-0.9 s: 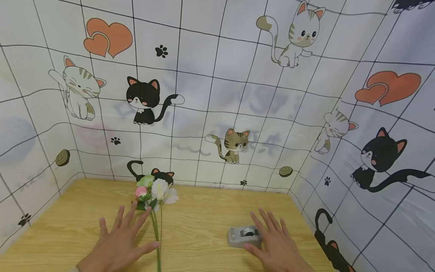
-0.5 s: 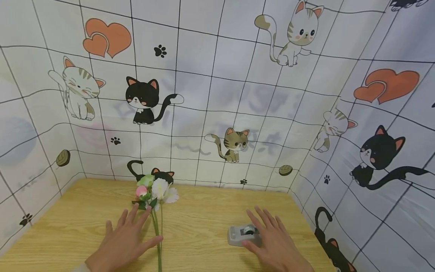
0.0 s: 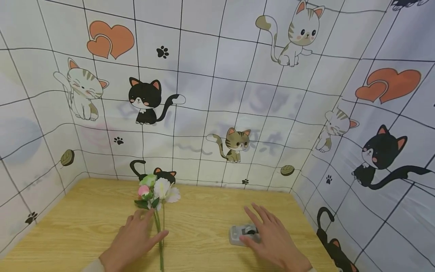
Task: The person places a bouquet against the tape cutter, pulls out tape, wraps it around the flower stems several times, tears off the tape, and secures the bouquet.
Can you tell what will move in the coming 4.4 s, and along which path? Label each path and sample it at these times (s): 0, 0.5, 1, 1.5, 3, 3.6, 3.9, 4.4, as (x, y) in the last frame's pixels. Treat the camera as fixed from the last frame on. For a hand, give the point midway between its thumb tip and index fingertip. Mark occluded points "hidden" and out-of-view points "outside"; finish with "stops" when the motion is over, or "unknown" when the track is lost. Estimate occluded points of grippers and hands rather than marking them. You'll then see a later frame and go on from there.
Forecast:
bouquet of pink, white and green flowers: (156, 207) (156, 207) (157, 207) (160, 206) (176, 208) (189, 208) (194, 208) (201, 209)
left hand: (163, 220) (163, 229) (167, 231) (166, 231) (176, 232) (188, 233) (194, 235) (202, 237)
right hand: (245, 221) (243, 219) (241, 220) (240, 220) (229, 219) (223, 220) (221, 221) (217, 223)

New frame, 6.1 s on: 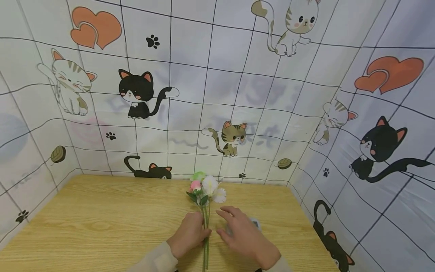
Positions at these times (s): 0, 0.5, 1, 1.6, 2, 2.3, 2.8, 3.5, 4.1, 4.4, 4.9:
left hand: (209, 234) (208, 231) (209, 222) (220, 222) (232, 224) (239, 224) (239, 225) (237, 223) (238, 224) (236, 225) (226, 223)
right hand: (220, 221) (233, 224) (240, 229) stops

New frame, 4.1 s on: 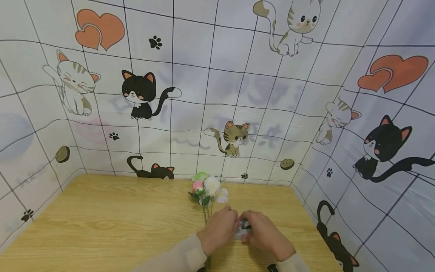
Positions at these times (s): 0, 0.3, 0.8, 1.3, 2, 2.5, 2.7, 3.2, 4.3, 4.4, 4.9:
left hand: (240, 225) (239, 225) (228, 223) (216, 221) (208, 219) (201, 220) (201, 222) (200, 224) (209, 231) (212, 232) (209, 234)

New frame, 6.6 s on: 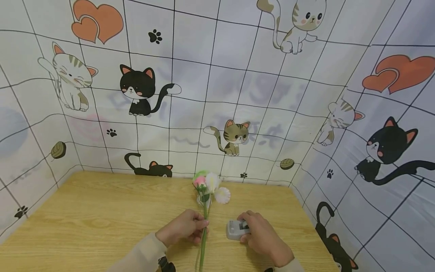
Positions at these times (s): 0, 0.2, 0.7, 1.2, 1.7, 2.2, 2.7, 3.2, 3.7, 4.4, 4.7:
left hand: (211, 227) (212, 226) (212, 224) (213, 225) (213, 224) (215, 223) (215, 222) (215, 222) (216, 221) (217, 210) (217, 210)
right hand: (241, 231) (241, 230) (241, 230) (235, 227) (217, 239) (208, 246) (208, 247) (207, 246) (208, 247) (212, 246) (213, 248)

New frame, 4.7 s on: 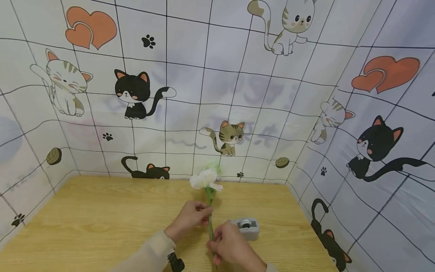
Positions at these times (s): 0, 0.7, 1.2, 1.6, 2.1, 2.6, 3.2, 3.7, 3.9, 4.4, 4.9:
right hand: (211, 247) (211, 241) (211, 243) (212, 242) (213, 242) (216, 239) (214, 241) (216, 240) stops

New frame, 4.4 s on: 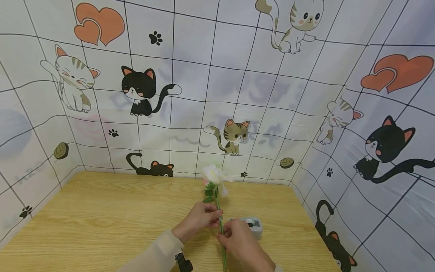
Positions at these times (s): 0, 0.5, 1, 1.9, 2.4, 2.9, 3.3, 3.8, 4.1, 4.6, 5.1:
right hand: (221, 237) (222, 238) (222, 239) (224, 241) (224, 239) (225, 242) (226, 241) (228, 241) (228, 241) (228, 243) (228, 245)

